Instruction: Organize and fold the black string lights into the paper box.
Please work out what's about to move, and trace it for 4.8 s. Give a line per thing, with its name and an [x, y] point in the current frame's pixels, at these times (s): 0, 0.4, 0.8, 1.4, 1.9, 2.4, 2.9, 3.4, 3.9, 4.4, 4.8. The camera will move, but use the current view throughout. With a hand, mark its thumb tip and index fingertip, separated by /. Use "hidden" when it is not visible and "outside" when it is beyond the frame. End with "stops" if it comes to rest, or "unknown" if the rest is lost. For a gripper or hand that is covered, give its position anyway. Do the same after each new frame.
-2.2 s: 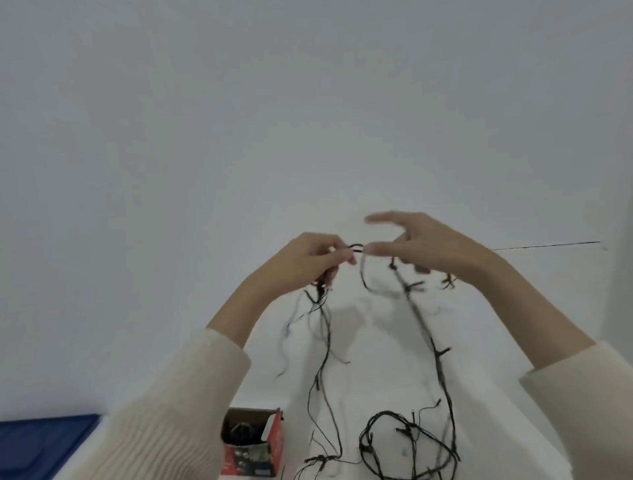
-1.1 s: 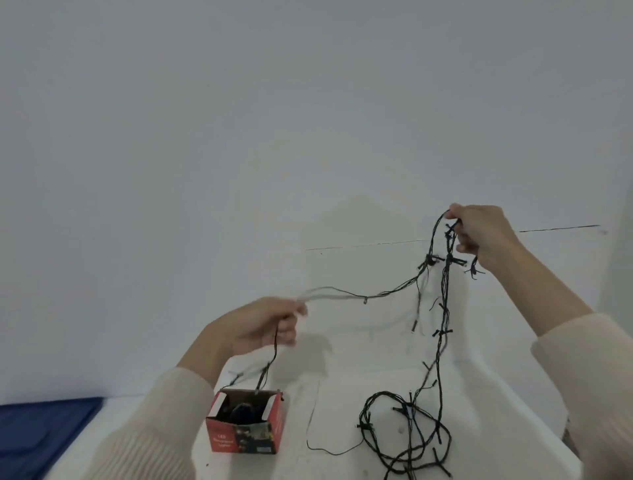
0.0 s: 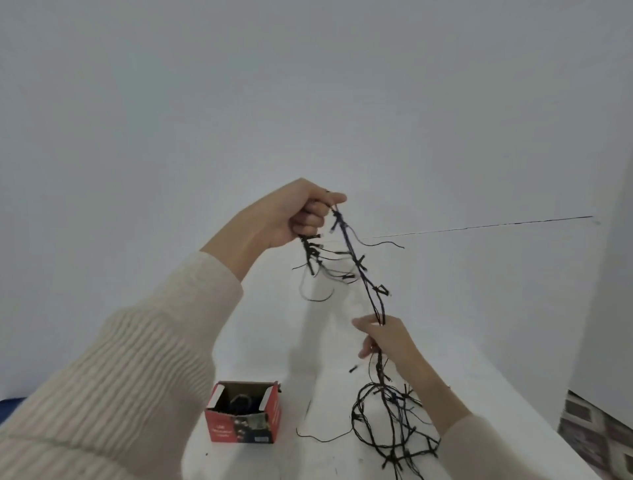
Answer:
black string lights: [371, 317] [329, 298] [375, 246] [358, 248] [346, 226] [367, 226] [322, 233] [302, 232] [320, 274] [331, 257] [328, 266]
left hand: [329, 204]/[343, 199] [210, 200]/[200, 192] [259, 263]/[256, 264] [346, 88]/[358, 107] [316, 165]/[323, 183] [371, 128]/[351, 126] [345, 224]/[340, 239] [306, 200]/[305, 203] [321, 173]/[327, 167] [354, 166]/[359, 156] [276, 184]/[272, 167]
right hand: [352, 324]/[355, 326] [387, 361]/[391, 363] [387, 132]/[370, 130] [345, 90]/[328, 91] [388, 51]/[400, 61] [344, 36]/[349, 62] [464, 106]/[463, 102] [444, 266]/[446, 266] [362, 323]/[372, 303] [292, 231]/[336, 188] [317, 272]/[327, 297]

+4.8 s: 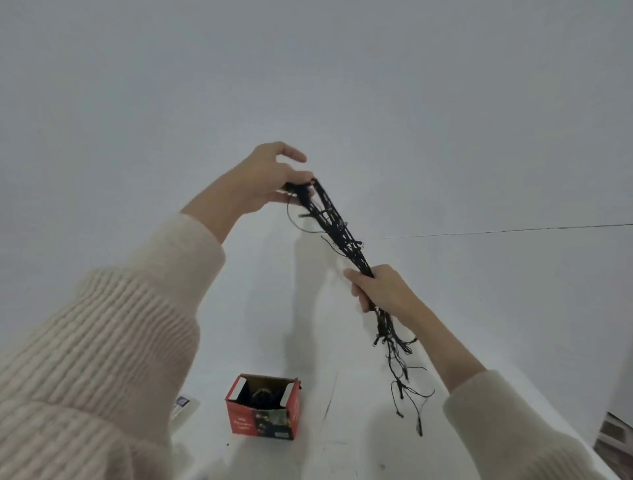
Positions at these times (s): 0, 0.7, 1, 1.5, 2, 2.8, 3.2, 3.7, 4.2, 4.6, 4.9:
black string lights: [358, 265] [331, 325] [325, 347] [250, 344] [188, 330] [258, 369] [270, 398] [254, 399] [249, 398] [270, 401] [266, 399]
red paper box: [263, 407] [263, 407] [263, 407] [263, 407] [263, 407] [263, 407] [263, 407] [249, 403] stops
left hand: [309, 179]/[305, 161] [363, 272]/[322, 243] [350, 311]/[351, 310] [269, 350]/[259, 355] [194, 303]/[200, 305] [263, 350]/[261, 355] [274, 410]/[271, 417] [233, 407]/[230, 393] [238, 386]/[239, 385] [257, 390]/[263, 393] [259, 384]/[265, 382]
right hand: [345, 271]/[355, 297] [329, 270]/[325, 279] [314, 292]/[312, 303] [279, 330]/[270, 338] [186, 339]/[178, 330] [276, 367]/[264, 361] [265, 389]/[257, 382] [267, 397]/[268, 395] [267, 398]/[268, 402] [282, 375]/[267, 376] [297, 365]/[291, 359]

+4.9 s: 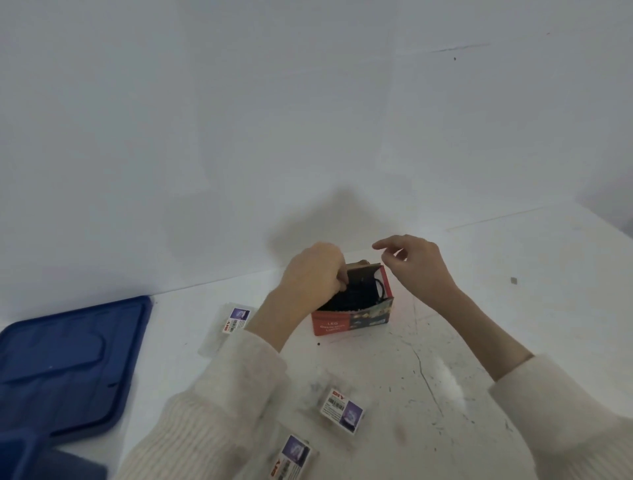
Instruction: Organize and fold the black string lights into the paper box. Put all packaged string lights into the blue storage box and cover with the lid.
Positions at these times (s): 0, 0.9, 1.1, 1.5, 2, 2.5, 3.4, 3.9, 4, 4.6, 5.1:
red paper box: [352, 302] [351, 303] [351, 303] [343, 301] [309, 300] [309, 300] [309, 300] [315, 293] [313, 292] [505, 296] [506, 290]
blue storage box: [40, 458] [40, 458] [40, 458] [40, 458] [40, 458] outside [503, 297] [468, 301] [468, 302] [461, 305] [457, 305]
left hand: [343, 278]/[345, 275] [331, 300]/[335, 279] [327, 299]/[332, 281] [323, 307]/[326, 280] [101, 340]/[100, 302] outside [433, 302]/[408, 300] [329, 311]/[324, 255] [326, 304]/[310, 254] [556, 267]/[485, 235] [521, 276]/[473, 251]
right hand: [387, 248]/[372, 243] [379, 290]/[369, 278] [381, 290]/[369, 283] [375, 308]/[360, 286] [136, 391]/[148, 338] outside [592, 248]/[569, 234] [558, 249]/[536, 235] [557, 249]/[535, 235] [553, 246]/[532, 233] [550, 246]/[535, 227]

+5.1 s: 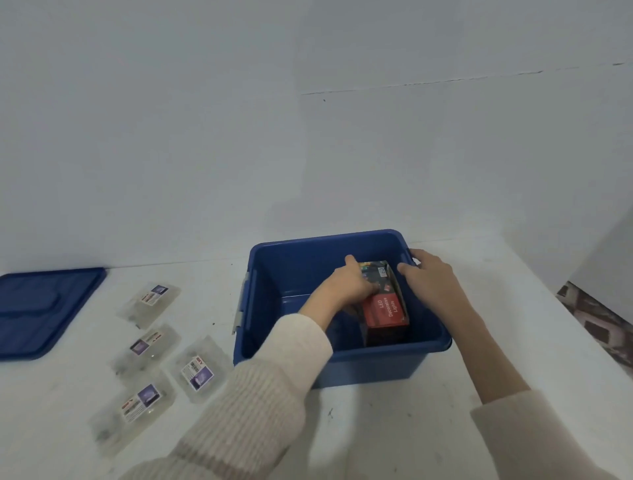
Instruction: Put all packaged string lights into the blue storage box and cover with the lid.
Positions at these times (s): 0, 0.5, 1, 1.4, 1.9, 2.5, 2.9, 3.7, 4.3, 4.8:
blue storage box: [336, 309] [349, 307] stops
clear plastic light pack: [149, 303] [149, 303] [149, 303] [149, 303] [149, 303] [149, 303] [149, 303] [149, 303] [117, 251] [346, 234]
clear plastic light pack: [144, 350] [144, 350] [144, 350] [144, 350] [144, 350] [144, 350] [144, 350] [126, 351] [101, 324] [309, 326]
clear plastic light pack: [200, 369] [200, 369] [174, 355] [305, 250] [313, 272] [322, 293] [327, 305] stops
clear plastic light pack: [132, 412] [132, 412] [142, 385] [248, 260] [278, 296] [304, 327] [296, 317] [296, 299] stops
left hand: [379, 287]/[355, 263] [164, 310]/[168, 278] [136, 403]/[134, 362] [259, 255]/[245, 223] [307, 300]/[305, 292] [305, 309]/[312, 284] [293, 297]/[303, 284] [113, 371]/[133, 335] [109, 346]/[131, 294] [308, 340]/[328, 296]
right hand: [401, 263]/[406, 247] [163, 326]/[144, 274] [165, 369]/[163, 330] [284, 247]/[292, 214] [316, 306]/[318, 278] [329, 307]/[322, 286] [326, 300]/[313, 284] [142, 310]/[115, 286] [111, 271]/[123, 238] [341, 239]/[351, 214]

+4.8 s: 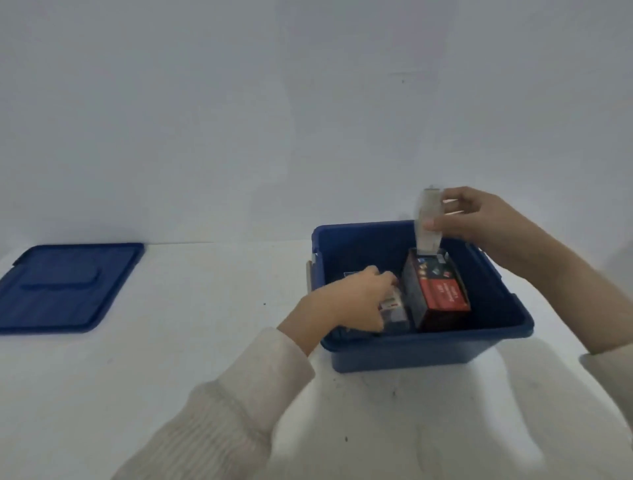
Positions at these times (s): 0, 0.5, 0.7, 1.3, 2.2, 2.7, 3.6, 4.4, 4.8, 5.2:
blue storage box: [413, 294] [413, 294] [413, 294] [413, 294] [413, 294] [413, 294] [413, 294] [257, 320] [271, 310] [271, 308]
blue plastic lid: [61, 286] [61, 286] [61, 286] [61, 286] [61, 286] [55, 287] [109, 122] [229, 298] [243, 286] [243, 284]
clear plastic light pack: [429, 220] [398, 290] [403, 307] [413, 327] hidden hidden [115, 368] hidden hidden hidden
clear plastic light pack: [392, 309] [375, 325] [375, 327] [372, 329] [203, 349] [90, 361] [62, 376] hidden hidden hidden
left hand: [385, 323]/[398, 281] [366, 321]/[370, 308] [363, 322]/[366, 309] [360, 325]/[363, 312] [137, 288]/[136, 267] [92, 302]/[100, 286] outside [117, 293]/[109, 272] [146, 287]/[152, 292] [136, 278]/[129, 279]
right hand: [423, 225]/[427, 200] [405, 314]/[382, 277] [408, 307]/[374, 293] [409, 327]/[371, 322] [187, 327]/[199, 283] [118, 332]/[138, 287] [122, 115]/[131, 111] [286, 288]/[306, 267] [303, 271]/[303, 283] [305, 271]/[308, 291]

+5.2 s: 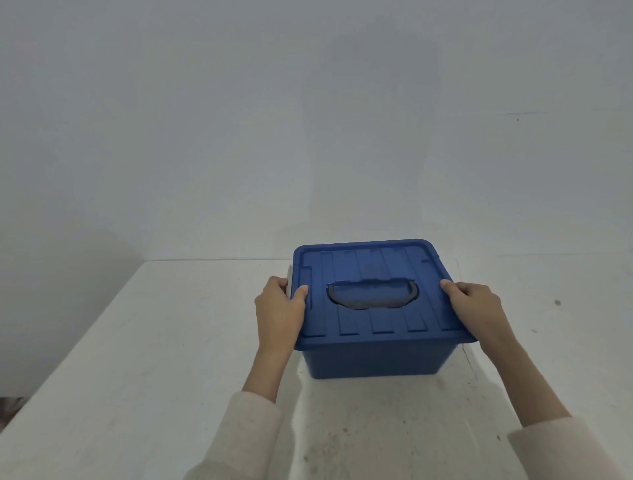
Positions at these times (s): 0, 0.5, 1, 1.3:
left hand: [302, 281]/[290, 282] [299, 272]/[300, 299] [302, 276]/[305, 283] [307, 279]/[299, 285]

